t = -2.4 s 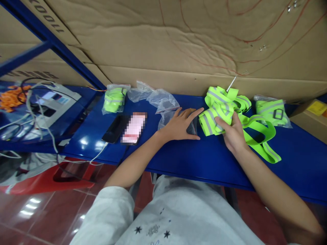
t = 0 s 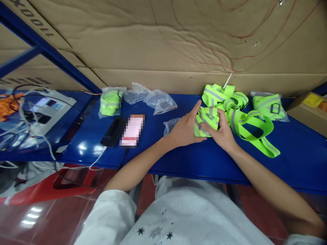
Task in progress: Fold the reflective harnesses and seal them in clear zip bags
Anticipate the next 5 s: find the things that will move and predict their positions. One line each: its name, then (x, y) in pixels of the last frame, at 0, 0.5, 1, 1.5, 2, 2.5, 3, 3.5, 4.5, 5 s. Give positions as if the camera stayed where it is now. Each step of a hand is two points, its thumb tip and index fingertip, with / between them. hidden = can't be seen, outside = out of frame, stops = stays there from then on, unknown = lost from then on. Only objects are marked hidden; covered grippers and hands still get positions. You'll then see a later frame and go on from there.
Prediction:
folded neon reflective harness: (206, 122) (205, 127) (201, 132) (201, 128) (198, 128) (203, 129) (197, 124) (197, 123) (179, 127) (175, 133)
clear zip bag: (177, 127) (176, 128) (176, 128) (173, 128) (170, 126) (177, 130) (174, 127) (173, 127) (176, 127) (175, 133)
left hand: (204, 138)/(200, 103) (200, 138)/(205, 119) (199, 144)/(207, 113) (201, 144)/(209, 115) (195, 143)/(203, 109) (202, 145)/(206, 110) (197, 136)/(198, 104) (195, 136)/(203, 109) (197, 133)/(213, 115) (203, 145)/(227, 126)
right hand: (200, 125)/(208, 109) (206, 118)/(207, 116) (198, 129)/(198, 122) (198, 126)/(200, 117) (197, 125)/(201, 117) (197, 127)/(202, 119) (198, 136)/(198, 117) (193, 131)/(199, 117) (197, 134)/(196, 133) (194, 137)/(190, 133)

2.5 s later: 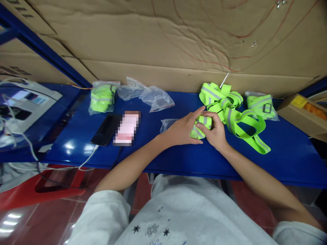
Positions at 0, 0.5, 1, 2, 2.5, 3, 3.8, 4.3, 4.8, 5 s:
folded neon reflective harness: (201, 127) (196, 122) (196, 121) (178, 124) (173, 130) (182, 127) (185, 139) (188, 129) (190, 130) (190, 133)
clear zip bag: (175, 127) (173, 125) (172, 125) (174, 125) (173, 130) (182, 127) (186, 137) (190, 125) (190, 126) (190, 129)
left hand: (200, 142)/(205, 108) (195, 134)/(198, 102) (193, 134)/(202, 107) (195, 131)/(212, 113) (201, 143)/(225, 124) (191, 133)/(188, 117) (199, 133)/(200, 127) (189, 113)/(194, 105) (190, 111)/(195, 109) (198, 124)/(200, 115)
right hand: (196, 124)/(201, 117) (197, 134)/(197, 114) (192, 129)/(198, 115) (195, 132)/(195, 130) (192, 135)/(188, 131) (199, 122)/(191, 121) (193, 139)/(184, 125) (203, 125)/(206, 114) (207, 122)/(209, 113) (207, 127)/(201, 120)

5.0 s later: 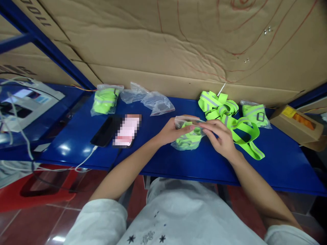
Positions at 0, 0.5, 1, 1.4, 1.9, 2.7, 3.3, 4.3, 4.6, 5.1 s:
folded neon reflective harness: (189, 137) (184, 142) (183, 136) (185, 140) (186, 140) (191, 145) (190, 150) (189, 163) (187, 165) (190, 162)
clear zip bag: (189, 133) (185, 137) (184, 134) (186, 136) (187, 137) (192, 142) (191, 147) (190, 159) (189, 161) (192, 160)
left hand: (197, 129)/(199, 120) (193, 124)/(198, 124) (185, 112)/(193, 113) (188, 114)/(195, 116) (188, 115)/(195, 116) (194, 121)/(200, 121) (196, 125)/(200, 125) (203, 151)/(201, 122) (203, 153)/(203, 125) (203, 147)/(205, 141)
right hand: (205, 132)/(199, 125) (209, 131)/(216, 125) (204, 127)/(210, 132) (204, 125)/(207, 129) (204, 126)/(207, 130) (203, 130)/(206, 132) (200, 133)/(203, 134) (194, 136)/(196, 139) (193, 137)/(192, 138) (196, 135)/(195, 135)

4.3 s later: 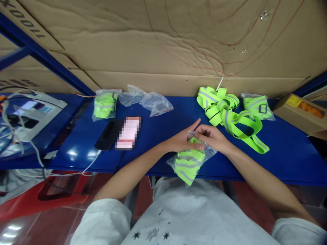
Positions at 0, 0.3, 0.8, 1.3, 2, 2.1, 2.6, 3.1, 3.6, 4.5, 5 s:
folded neon reflective harness: (189, 161) (187, 163) (190, 161) (193, 142) (183, 116) (185, 116) (187, 110) stops
clear zip bag: (190, 158) (189, 160) (191, 159) (194, 138) (183, 115) (185, 115) (185, 108) stops
neon reflective harness with black buckle: (239, 126) (239, 126) (239, 126) (239, 126) (239, 126) (239, 126) (229, 123) (208, 127) (203, 134) (203, 133) (214, 141)
left hand: (204, 149)/(201, 119) (204, 151)/(203, 122) (204, 145)/(206, 138) (200, 131)/(200, 123) (176, 112)/(178, 109) (179, 115)/(181, 113) (199, 131)/(198, 136) (191, 128)/(195, 127) (197, 130)/(198, 132) (173, 121)/(168, 124) (189, 136)/(191, 135)
right hand: (193, 134)/(196, 136) (193, 135)/(192, 136) (196, 132)/(196, 133) (207, 119)/(209, 126) (196, 135)/(192, 122) (198, 131)/(196, 119) (214, 120)/(214, 111) (203, 149)/(196, 141) (195, 134)/(196, 124) (196, 135)/(196, 121) (207, 122)/(208, 121)

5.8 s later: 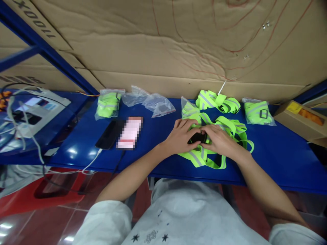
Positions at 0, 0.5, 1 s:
right hand: (201, 142)/(200, 133) (199, 144)/(195, 126) (197, 143)/(194, 128)

